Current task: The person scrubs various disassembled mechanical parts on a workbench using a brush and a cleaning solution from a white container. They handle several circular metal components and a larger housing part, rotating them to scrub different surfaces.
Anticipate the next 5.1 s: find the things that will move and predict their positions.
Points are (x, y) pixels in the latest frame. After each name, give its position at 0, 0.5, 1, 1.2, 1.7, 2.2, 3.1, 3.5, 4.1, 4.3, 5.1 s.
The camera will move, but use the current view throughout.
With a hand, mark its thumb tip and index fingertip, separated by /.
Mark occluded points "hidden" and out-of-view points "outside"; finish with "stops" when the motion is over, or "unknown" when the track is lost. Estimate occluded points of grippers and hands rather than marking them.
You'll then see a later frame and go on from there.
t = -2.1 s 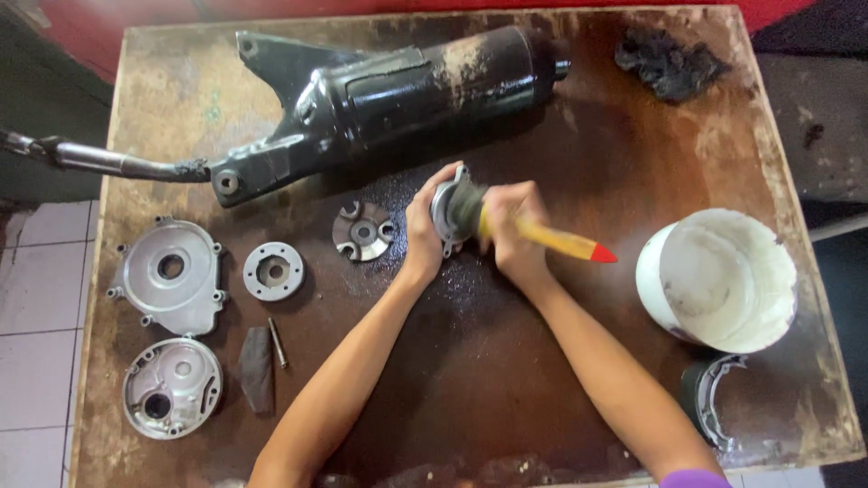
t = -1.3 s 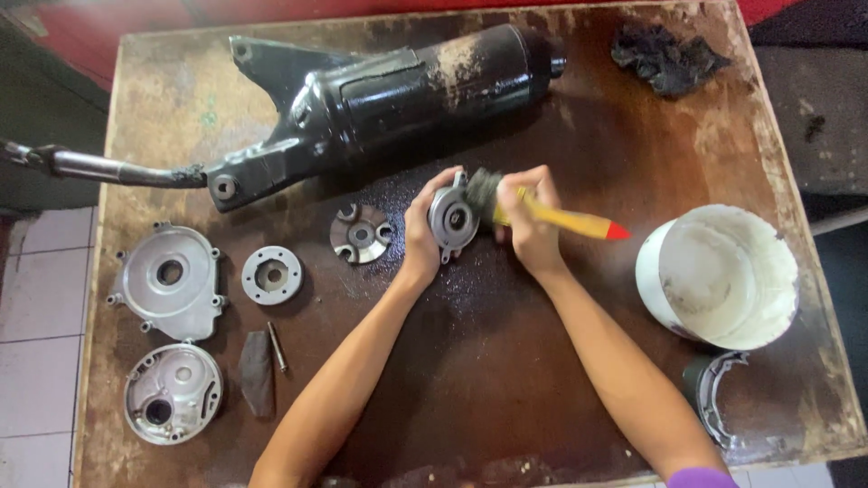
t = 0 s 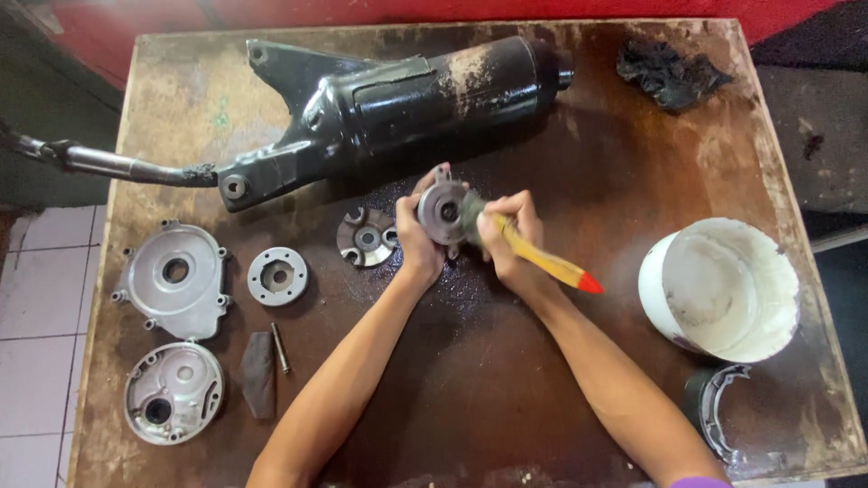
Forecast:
yellow brush with red tip: (523, 248) (537, 226) (532, 228) (540, 223) (538, 232) (538, 237) (540, 222) (530, 231) (530, 232) (535, 226) (527, 230)
left hand: (411, 193)/(446, 166) (417, 184)/(445, 165) (408, 175)/(441, 164) (418, 175)/(446, 161) (409, 178)/(436, 182) (410, 177)/(439, 166) (403, 181)/(448, 164) (403, 177)/(440, 173) (404, 189)/(443, 164) (408, 192)/(443, 162) (418, 186)/(447, 159)
right hand: (492, 211)/(499, 208) (504, 196)/(507, 194) (493, 202)/(496, 203) (509, 195)/(513, 192) (505, 202)/(508, 200) (499, 208)/(506, 204) (504, 197)/(510, 196) (489, 209)/(495, 206) (497, 202)/(503, 199) stops

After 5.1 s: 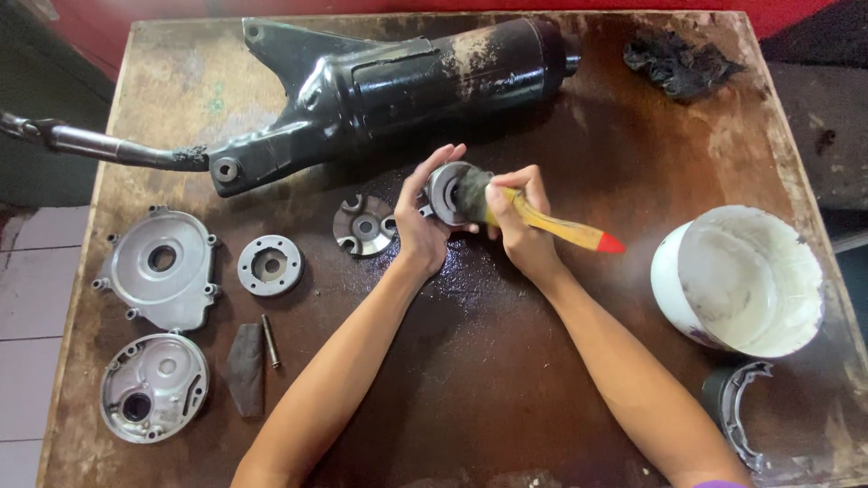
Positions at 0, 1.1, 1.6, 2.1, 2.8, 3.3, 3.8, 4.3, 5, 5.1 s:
yellow brush with red tip: (534, 218) (531, 214) (535, 216) (523, 219) (787, 262) (568, 199) (520, 205) (513, 210) (524, 226) (530, 210)
round silver housing cap with mounting ears: (456, 192) (441, 196) (447, 186) (438, 189) (464, 196) (451, 205) (443, 200) (444, 201) (436, 197) (436, 193)
left hand: (418, 171)/(450, 145) (404, 171)/(442, 157) (411, 175)/(449, 154) (402, 173)/(434, 160) (432, 179)/(460, 171) (417, 182)/(449, 168) (413, 181)/(437, 165) (415, 185)/(435, 164) (405, 177)/(425, 163) (404, 175)/(427, 159)
right hand: (500, 187)/(506, 181) (486, 189)/(491, 189) (501, 184)/(504, 183) (487, 193)/(492, 191) (737, 259)/(748, 267) (511, 175)/(513, 177) (474, 184)/(474, 190) (466, 190)/(461, 193) (476, 207)/(477, 208) (494, 180)/(494, 182)

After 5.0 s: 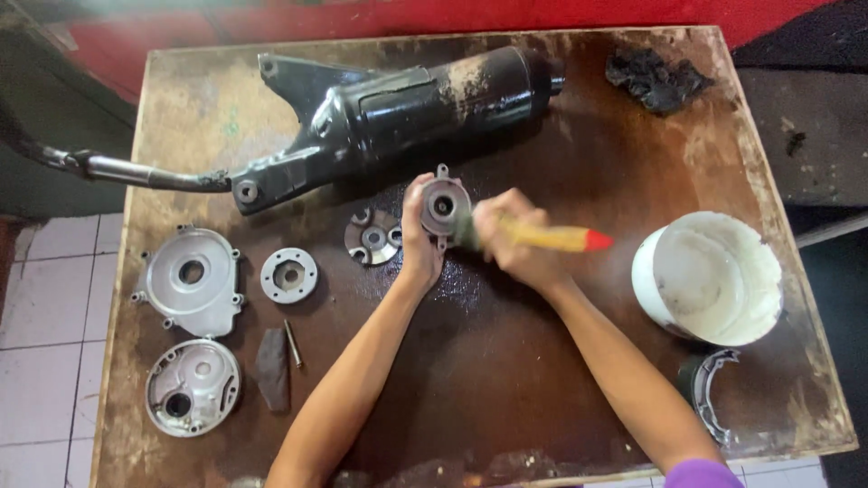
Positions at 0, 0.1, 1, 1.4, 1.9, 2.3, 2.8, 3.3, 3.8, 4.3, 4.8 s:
yellow brush with red tip: (525, 233) (530, 217) (532, 217) (520, 230) (506, 228) (510, 228) (514, 238) (520, 240) (505, 249) (516, 234) (526, 234)
left hand: (415, 189)/(432, 174) (414, 187)/(434, 170) (421, 188)/(456, 190) (408, 186)/(443, 174) (415, 187)/(445, 182) (421, 191)/(448, 181) (417, 187)/(447, 179) (410, 184)/(447, 181) (418, 186)/(456, 181) (431, 188)/(451, 172) (429, 200)/(448, 181)
right hand: (482, 217)/(483, 218) (496, 192)/(496, 192) (496, 186)/(497, 189) (470, 212)/(474, 222) (461, 217)/(455, 221) (465, 208)/(458, 208) (476, 209)/(474, 208) (482, 213)/(484, 213) (469, 215)/(481, 204) (474, 213)/(472, 207) (477, 214)/(479, 216)

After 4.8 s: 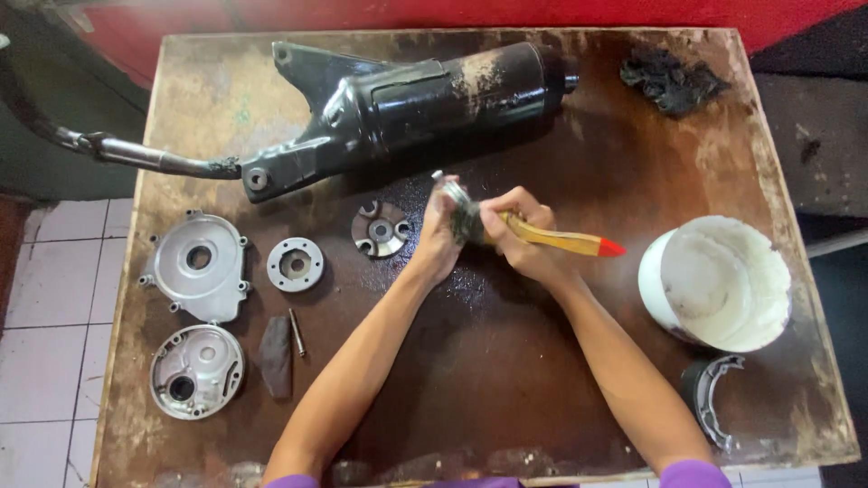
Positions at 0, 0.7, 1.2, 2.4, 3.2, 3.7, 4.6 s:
yellow brush with red tip: (534, 235) (516, 249) (531, 242) (527, 242) (552, 237) stops
round silver housing cap with mounting ears: (457, 207) (466, 207) (468, 211) (463, 216) (481, 199) (470, 203) (457, 203)
left hand: (437, 197)/(457, 179) (444, 184)/(457, 181) (431, 178)/(465, 163) (418, 199)/(484, 172) (464, 187)/(475, 172) (441, 179)/(473, 169) (443, 180)/(461, 184)
right hand: (486, 213)/(488, 214) (471, 229)/(475, 225) (488, 215)/(493, 212) (472, 223)/(475, 217) (519, 200)/(519, 199) (515, 196)/(517, 190) (516, 204)/(515, 209)

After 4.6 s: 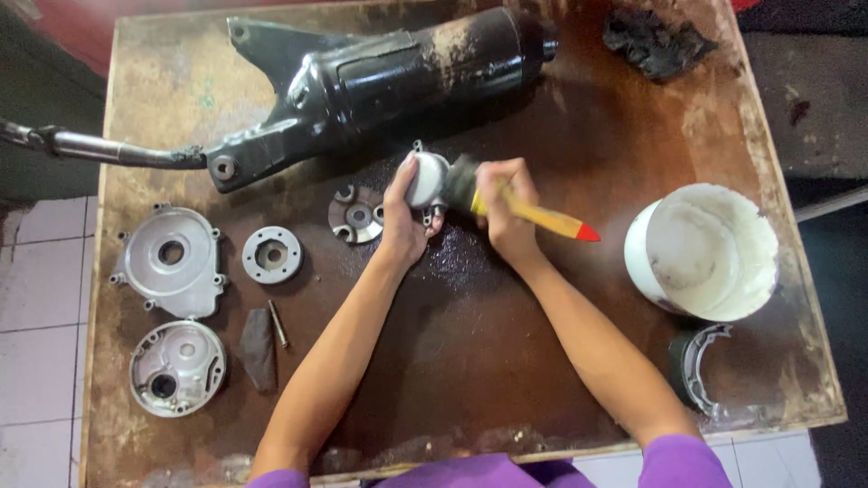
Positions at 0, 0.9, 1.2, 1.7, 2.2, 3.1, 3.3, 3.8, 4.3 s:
yellow brush with red tip: (521, 209) (509, 233) (517, 221) (516, 219) (527, 218) (540, 201) (543, 192) (527, 202) (535, 201)
round silver housing cap with mounting ears: (427, 180) (451, 189) (453, 187) (450, 183) (456, 185) (463, 177) (461, 178) (435, 172) (435, 170)
left hand: (410, 157)/(430, 160) (430, 165)/(444, 155) (430, 168)/(444, 155) (422, 164)/(448, 145) (423, 164)/(447, 140) (439, 167)/(447, 141) (437, 167)/(450, 141) (396, 153)/(425, 138) (431, 160)/(424, 146)
right hand: (485, 178)/(486, 183) (461, 208)/(461, 206) (472, 199)/(473, 203) (479, 196)/(475, 193) (492, 191)/(491, 186) (511, 165)/(502, 166) (511, 155)/(501, 158) (495, 168)/(489, 169) (504, 163)/(497, 170)

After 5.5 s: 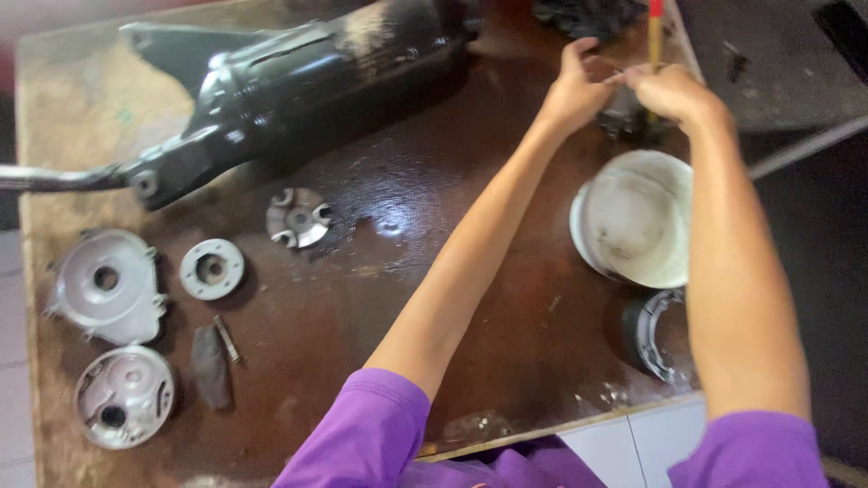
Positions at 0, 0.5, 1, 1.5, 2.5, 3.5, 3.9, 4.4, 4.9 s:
yellow brush with red tip: (655, 61) (381, 136) (333, 176) (677, 177) (431, 203) (449, 183) (434, 221) (438, 217) (440, 229)
round metal plate with three slots: (298, 218) (314, 214) (331, 209) (458, 210) (378, 177) (376, 172) (381, 185) (392, 182) (396, 189)
left hand: (622, 77)/(586, 42) (358, 188)/(341, 175) (336, 241)/(307, 172) (452, 171)/(486, 163) (339, 152)/(369, 121) (335, 154)/(361, 122) (335, 158)/(365, 128) (332, 150)/(385, 122) (327, 168)/(396, 135)
right hand: (630, 75)/(628, 72) (356, 154)/(382, 161) (307, 186)/(333, 210) (637, 154)/(656, 180) (380, 197)/(377, 190) (398, 172)/(393, 176) (396, 193)/(394, 192) (391, 196)/(385, 189) (389, 200)/(385, 187)

